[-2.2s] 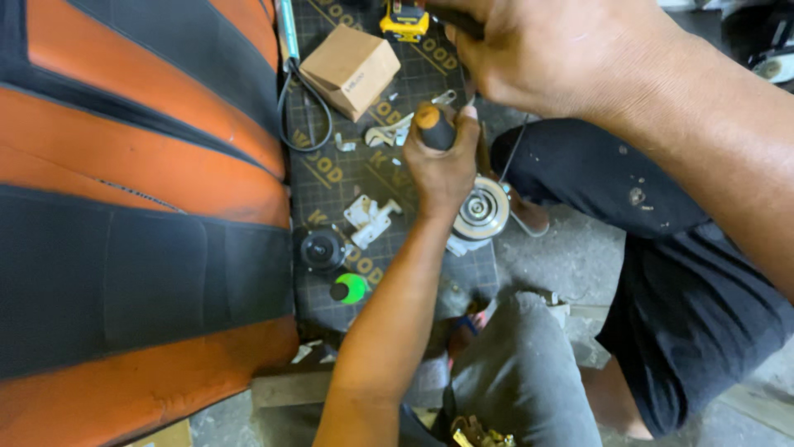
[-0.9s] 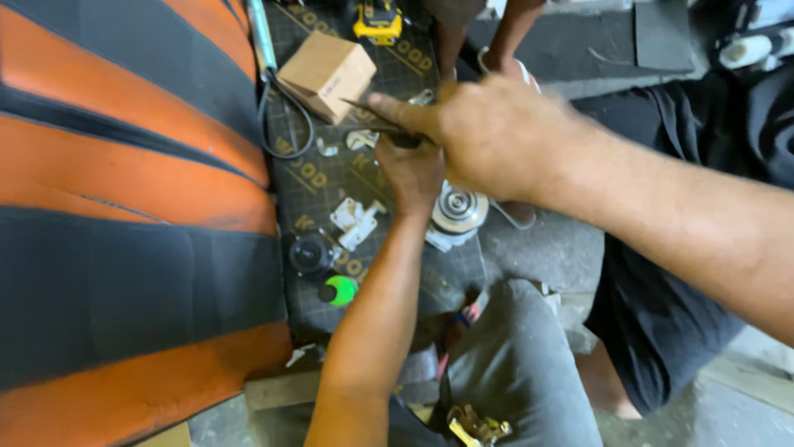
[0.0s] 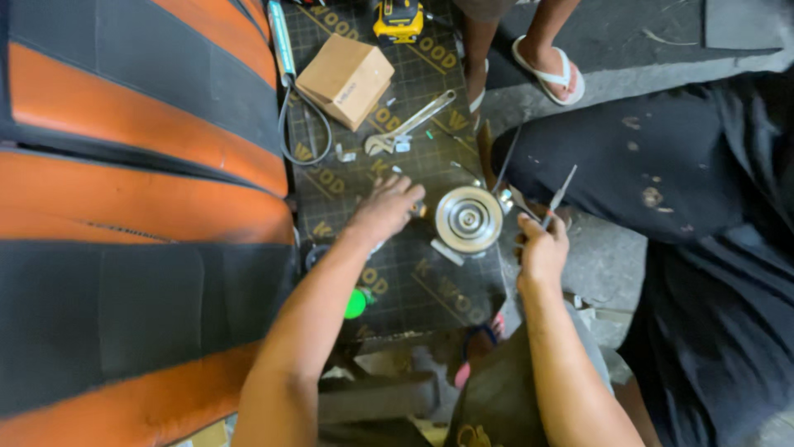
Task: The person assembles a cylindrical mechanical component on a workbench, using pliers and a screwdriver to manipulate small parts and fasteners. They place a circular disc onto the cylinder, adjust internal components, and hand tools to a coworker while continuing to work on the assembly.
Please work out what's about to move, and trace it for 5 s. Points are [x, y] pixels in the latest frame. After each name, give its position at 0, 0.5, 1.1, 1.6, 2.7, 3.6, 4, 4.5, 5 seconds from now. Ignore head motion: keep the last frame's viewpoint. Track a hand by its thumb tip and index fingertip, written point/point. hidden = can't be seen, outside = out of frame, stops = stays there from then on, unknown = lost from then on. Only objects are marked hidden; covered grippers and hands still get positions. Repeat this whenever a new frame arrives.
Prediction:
orange and black screwdriver: [414, 209] [408, 203] [400, 197] stops
long-nose pliers with dark handles: [553, 205] [531, 167] [530, 160] [528, 159] [529, 160] [527, 160] [529, 177] [418, 267] [409, 289]
left hand: [409, 216]/[423, 190] [436, 242]/[449, 181] [433, 243]/[451, 198] [433, 242]/[449, 195] [430, 235]/[440, 208] [436, 225]/[440, 169] [425, 279]/[425, 253] [334, 232]/[322, 226] [317, 226]/[302, 215]
right hand: [523, 217]/[539, 207] [521, 204]/[532, 189] [523, 204]/[537, 189] [523, 202]/[534, 186] [526, 202]/[537, 186] [525, 201]/[536, 186] [522, 205]/[534, 193] [429, 292]/[440, 270] [428, 303]/[439, 263]

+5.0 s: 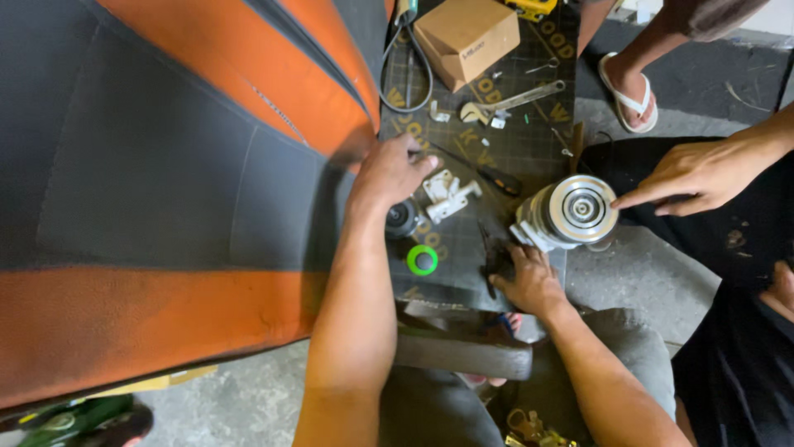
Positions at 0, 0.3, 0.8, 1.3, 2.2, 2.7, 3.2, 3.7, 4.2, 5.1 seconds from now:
orange and black screwdriver: [488, 173] [488, 173] [488, 173] [488, 173] [485, 194] [489, 241] [488, 233] [492, 235] [532, 228] [527, 243]
long-nose pliers with dark handles: [493, 256] [493, 257] [493, 272] stops
black and silver clutch disc: [399, 217] [399, 217] [399, 217] [399, 217] [404, 222] [401, 212] [449, 183] [512, 190] [529, 237] [520, 251]
left hand: [433, 162]/[414, 149] [430, 160]/[415, 148] [413, 133]/[397, 145] [417, 139]/[404, 140] [407, 201]/[403, 193] [405, 211]/[395, 201] [446, 187]/[447, 172] [508, 202]/[513, 182] [543, 227]/[548, 183] [520, 154]/[521, 159]
right hand: [492, 280]/[512, 244] [497, 278]/[510, 245] [498, 275]/[519, 234] [502, 261]/[509, 242] [488, 219]/[501, 207] [497, 260]/[498, 266] [494, 257]/[490, 232] [490, 248]/[479, 232] [515, 254]/[517, 239] [514, 270]/[516, 258]

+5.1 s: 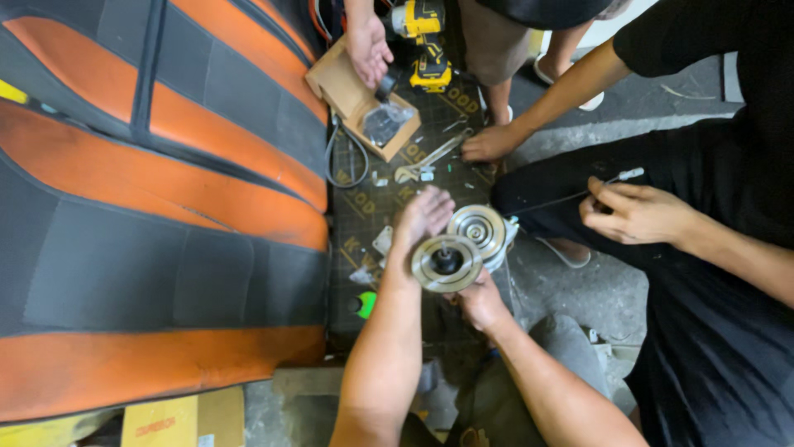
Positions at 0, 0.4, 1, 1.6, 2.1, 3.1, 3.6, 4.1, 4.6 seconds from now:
orange and black screwdriver: [447, 255] [460, 247] [457, 248] [450, 241] [443, 238] [433, 244] stops
left hand: [431, 185]/[440, 187] [441, 187]/[446, 186] [425, 175]/[441, 174] [415, 180]/[441, 182] [407, 189]/[427, 194] [401, 211]/[411, 190] [406, 211]/[418, 200] [413, 221]/[425, 210] [420, 226]/[432, 217]
right hand: [447, 282]/[444, 271] [460, 274]/[454, 261] [460, 274]/[455, 262] [456, 267]/[453, 261] [454, 270]/[447, 271] [453, 274]/[446, 273] [450, 270]/[444, 271] stops

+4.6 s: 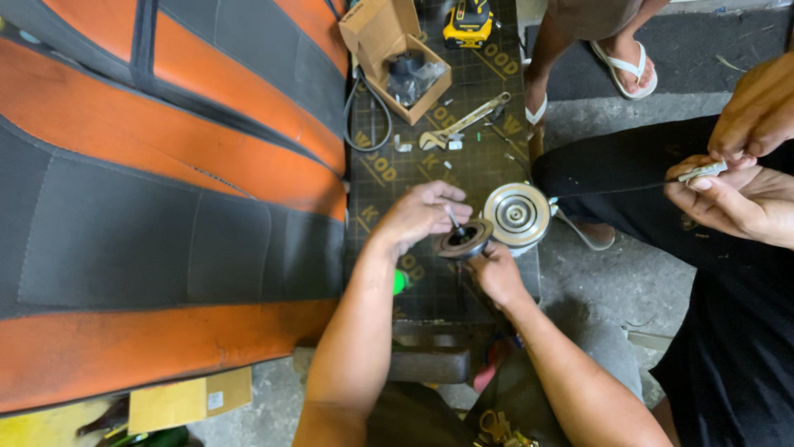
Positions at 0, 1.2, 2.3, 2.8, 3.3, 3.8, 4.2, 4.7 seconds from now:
orange and black screwdriver: [457, 225] [456, 228] hidden hidden hidden [702, 224] [585, 140] [578, 126]
black and silver clutch disc: [465, 240] [461, 243] [547, 231] [540, 214] [548, 211] [540, 195] hidden hidden
left hand: [450, 205]/[462, 195] [451, 203]/[463, 203] [522, 237]/[535, 231] [527, 245]/[527, 230] [517, 237]/[523, 209] [517, 233]/[519, 216] [515, 226]/[501, 169] [518, 220]/[511, 181]
right hand: [466, 255]/[457, 255] [463, 253]/[463, 264] [553, 243]/[553, 253] [558, 217]/[563, 218] [559, 218]/[566, 219] [566, 212]/[575, 209] [515, 199]/[523, 190] [514, 196]/[520, 185]

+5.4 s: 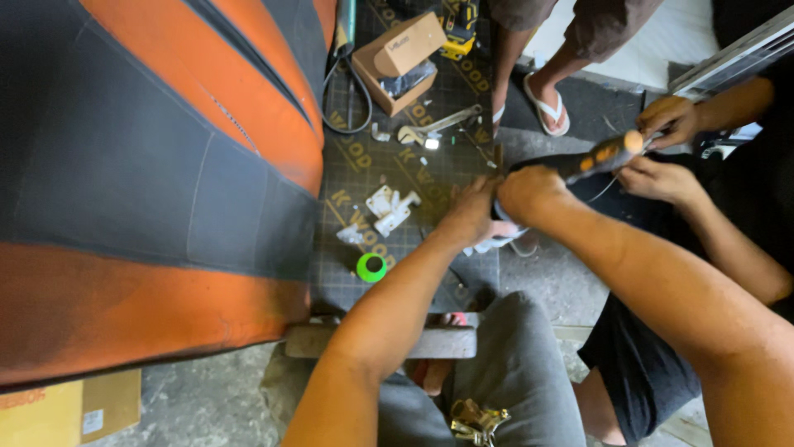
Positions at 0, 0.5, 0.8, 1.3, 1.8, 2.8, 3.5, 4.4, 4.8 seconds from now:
orange and black screwdriver: [593, 160] [582, 174] [609, 130] [500, 160] [424, 181] stops
black and silver clutch disc: [502, 209] [511, 213] [516, 216] [514, 208] [511, 212] [510, 208] [507, 207] [513, 202] [522, 198]
left hand: [511, 233]/[502, 180] [517, 238]/[504, 178] [518, 230]/[510, 188] [511, 222]/[509, 191] [503, 233]/[503, 209] [506, 233]/[508, 210] [503, 230]/[506, 207] [513, 226]/[513, 199] [508, 222]/[520, 199]
right hand: [513, 208]/[518, 200] [510, 207]/[513, 193] [502, 178]/[507, 174] [375, 182]/[371, 176] [559, 178]/[545, 175] [548, 254]/[533, 235] [514, 278]/[491, 267] [574, 213]/[543, 190] [519, 103]/[511, 96]

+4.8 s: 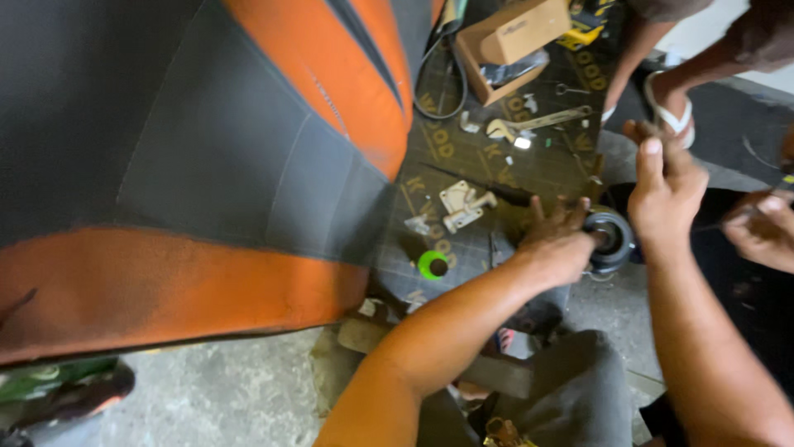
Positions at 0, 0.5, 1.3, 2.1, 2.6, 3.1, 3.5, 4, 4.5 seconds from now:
left hand: [582, 261]/[602, 239] [593, 241]/[589, 218] [583, 239]/[597, 218] [579, 256]/[588, 198] stops
right hand: [644, 138]/[633, 125] [528, 85]/[542, 73] [642, 200]/[644, 193] [611, 239]/[610, 225] [613, 241]/[612, 226] [605, 236]/[614, 229] stops

